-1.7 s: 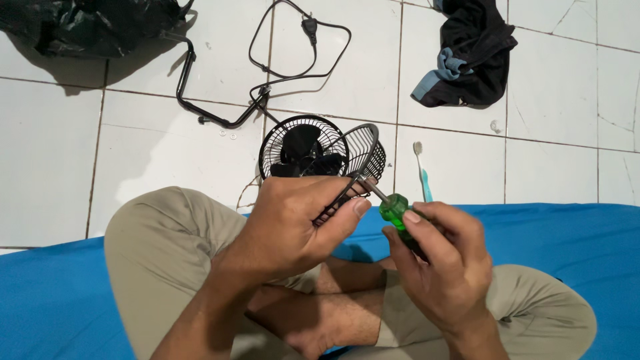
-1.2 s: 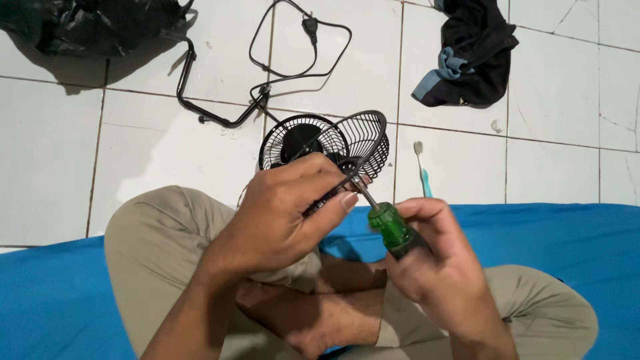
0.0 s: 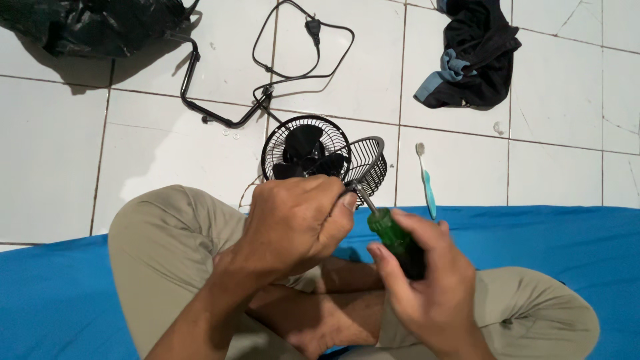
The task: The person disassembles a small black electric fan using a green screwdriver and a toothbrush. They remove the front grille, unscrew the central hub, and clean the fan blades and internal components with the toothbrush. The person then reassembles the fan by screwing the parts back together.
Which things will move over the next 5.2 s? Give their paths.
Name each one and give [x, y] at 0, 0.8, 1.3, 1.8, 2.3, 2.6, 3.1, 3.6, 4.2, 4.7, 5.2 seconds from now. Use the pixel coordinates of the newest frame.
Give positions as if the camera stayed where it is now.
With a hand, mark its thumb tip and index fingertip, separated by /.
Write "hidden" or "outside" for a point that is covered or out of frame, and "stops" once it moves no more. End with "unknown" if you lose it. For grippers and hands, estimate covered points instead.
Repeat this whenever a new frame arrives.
black wire front fan grille: [355, 176] [353, 182] [363, 185] [364, 184] [365, 190] [368, 189] [360, 189] [369, 191] [367, 189] [372, 188] [366, 188]
green-handled screwdriver: [392, 236] [393, 235] [397, 247] [409, 241] [403, 245] [407, 248] [403, 246] [406, 247] [410, 248] [410, 254] [409, 247]
left hand: [352, 197]/[329, 212] [358, 205]/[334, 218] [362, 215]/[333, 226] [361, 211]/[337, 224] [365, 221]/[334, 234] [366, 221]/[339, 233] [358, 212]/[334, 226] [371, 230]/[344, 237] [365, 220]/[339, 236] stops
right hand: [379, 251]/[402, 219] [383, 249]/[402, 221] [411, 257]/[404, 225] [390, 257]/[421, 219] [396, 257]/[412, 229] [415, 263]/[415, 228] [386, 269]/[417, 218] [409, 264]/[415, 231] [396, 266]/[426, 228] [441, 246]/[407, 242] [399, 266]/[427, 235]

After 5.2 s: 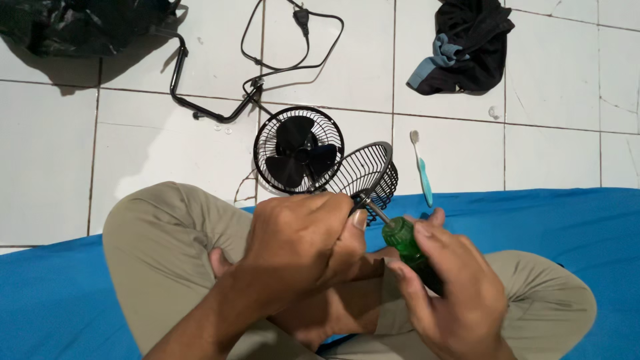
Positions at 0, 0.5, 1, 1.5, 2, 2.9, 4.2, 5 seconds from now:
black wire front fan grille: [360, 183] [365, 177] [370, 177] [371, 185] [356, 191] [353, 187] [395, 172] [377, 189]
green-handled screwdriver: [406, 242] [412, 236] [412, 238] [415, 255] [397, 238] [402, 244] [408, 251] [411, 257]
left hand: [359, 219]/[332, 234] [369, 226]/[347, 221] [371, 221]/[365, 195] [369, 231]/[341, 233] [352, 217]/[328, 230] [361, 226]/[331, 231] [359, 227]/[364, 198] [362, 215]/[368, 207]
right hand: [396, 261]/[423, 230] [401, 250]/[431, 227] [398, 249]/[431, 226] [430, 267]/[427, 230] [398, 255]/[412, 226] [421, 264]/[414, 235] [430, 248]/[405, 231] [434, 244]/[404, 244]

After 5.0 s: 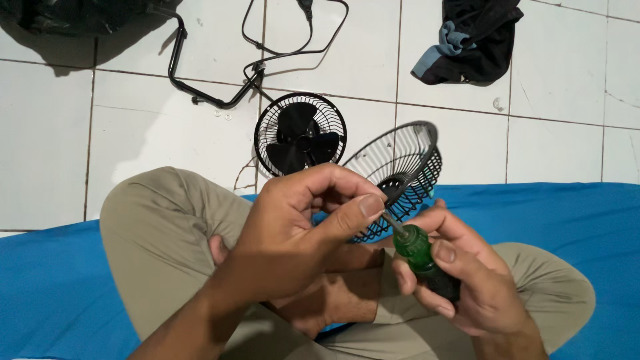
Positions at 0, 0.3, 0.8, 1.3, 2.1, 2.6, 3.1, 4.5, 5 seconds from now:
black wire front fan grille: [388, 182] [369, 205] [371, 213] [373, 209] [364, 168] [345, 165] [330, 185] [323, 144] [269, 110]
green-handled screwdriver: [417, 252] [425, 251] [430, 254] [431, 256] [381, 229] [398, 190] [375, 192] [372, 215] [372, 215]
teal and white toothbrush: [424, 161] [424, 161] [424, 161] [424, 161] [424, 161] [424, 161] [424, 161] [385, 148] [379, 163]
left hand: [373, 209]/[378, 201] [372, 201]/[383, 196] [372, 208]/[386, 201] [368, 212]/[384, 203] [377, 194]/[352, 153] [338, 171]/[336, 150] [294, 128]/[294, 115] [286, 64]/[293, 49] [293, 104]/[300, 94]
right hand: [441, 239]/[409, 238] [450, 229]/[424, 246] [453, 232]/[421, 242] [456, 232]/[425, 247] [400, 230]/[384, 201] [391, 206]/[407, 180] [383, 183]/[385, 175] [416, 148]/[409, 156] [404, 152]/[404, 161]

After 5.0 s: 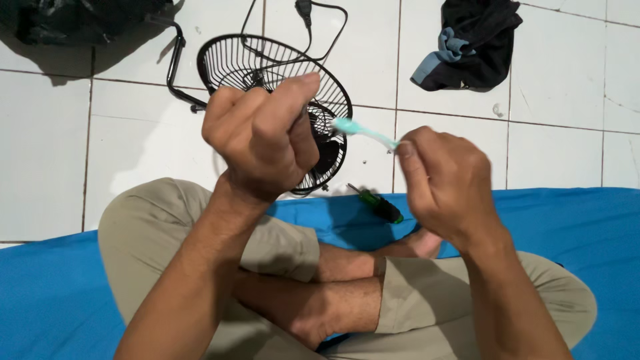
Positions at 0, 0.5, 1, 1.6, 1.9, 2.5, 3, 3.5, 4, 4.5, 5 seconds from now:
black wire front fan grille: [275, 95] [266, 87] [286, 76] [301, 80] [306, 101] [353, 111] [360, 111] [361, 139] [361, 131] [360, 140] [351, 122]
green-handled screwdriver: [377, 204] [377, 204] [377, 204] [366, 198] [381, 175] hidden hidden hidden hidden hidden hidden
teal and white toothbrush: [380, 138] [373, 144] [423, 147] [406, 156] stops
left hand: [297, 90]/[305, 78] [292, 105]/[306, 98] [252, 44]/[261, 42] [233, 60]/[255, 54] [273, 100]/[282, 71] [344, 143]/[345, 108] [345, 144]/[348, 112] [357, 154]/[350, 107] [339, 138]/[337, 144] [344, 141]/[322, 171] [346, 142]/[326, 154]
right hand: [404, 141]/[404, 151] [400, 146]/[400, 155] [425, 154]/[431, 156] [367, 217]/[374, 189] [393, 190]/[398, 192] [394, 180]/[385, 157] [392, 177]/[377, 165] [405, 168]/[360, 176] [409, 172]/[361, 191] [383, 189]/[364, 194] [416, 177]/[372, 176]

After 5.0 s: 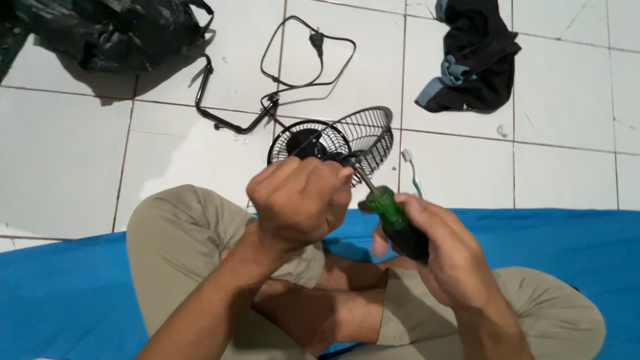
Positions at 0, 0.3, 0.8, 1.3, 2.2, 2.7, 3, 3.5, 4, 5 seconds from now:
black wire front fan grille: [352, 148] [355, 144] [355, 152] [358, 154] [365, 158] [363, 160] [364, 159] [361, 157] [358, 164] [358, 184]
green-handled screwdriver: [389, 212] [391, 207] [396, 215] [394, 200] [393, 209] [386, 214] [392, 206] [383, 200] [378, 205] [439, 178]
left hand: [347, 167]/[330, 178] [346, 167]/[330, 176] [355, 170]/[334, 185] [350, 167]/[335, 178] [354, 171]/[358, 153] [353, 170]/[356, 156] [353, 168]/[356, 154] [349, 165]/[349, 150] [344, 167]/[343, 148] [286, 152]/[337, 161]
right hand: [417, 200]/[376, 199] [375, 222]/[399, 189] [414, 200]/[373, 214] [386, 212]/[402, 185] [379, 217]/[404, 189] [399, 207]/[369, 206] [374, 214]/[404, 183] [381, 214]/[385, 185] [386, 217]/[373, 196] [428, 180]/[416, 177]

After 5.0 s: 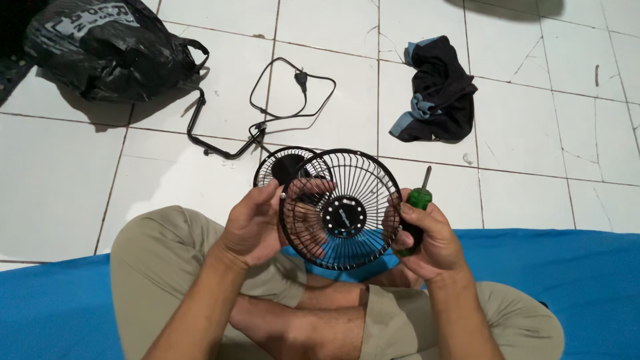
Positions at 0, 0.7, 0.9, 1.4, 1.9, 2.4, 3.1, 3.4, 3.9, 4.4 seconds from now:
black wire front fan grille: [341, 210] [334, 235] [333, 239] [353, 259] [348, 256] [304, 178] [312, 195] [320, 199] [331, 211] [335, 225]
green-handled screwdriver: [417, 205] [405, 207] [403, 209] [408, 210] [415, 211] [400, 202] [373, 207] [413, 185] [409, 197] [386, 206]
left hand: [274, 180]/[322, 188] [315, 206]/[341, 177] [311, 202]/[334, 184] [320, 188]/[322, 193] [318, 179]/[321, 186] [250, 153]/[273, 149] [278, 171]/[297, 163] [292, 182]/[310, 170] [325, 204]/[339, 188] [340, 221]/[351, 208]
right hand: [406, 207]/[395, 204] [398, 217]/[390, 218] [395, 221]/[387, 221] [400, 224]/[392, 224] [407, 223]/[395, 221] [382, 202]/[385, 204] [361, 209]/[366, 205] [388, 182]/[393, 182] [375, 194]/[378, 189] [357, 211]/[368, 195]

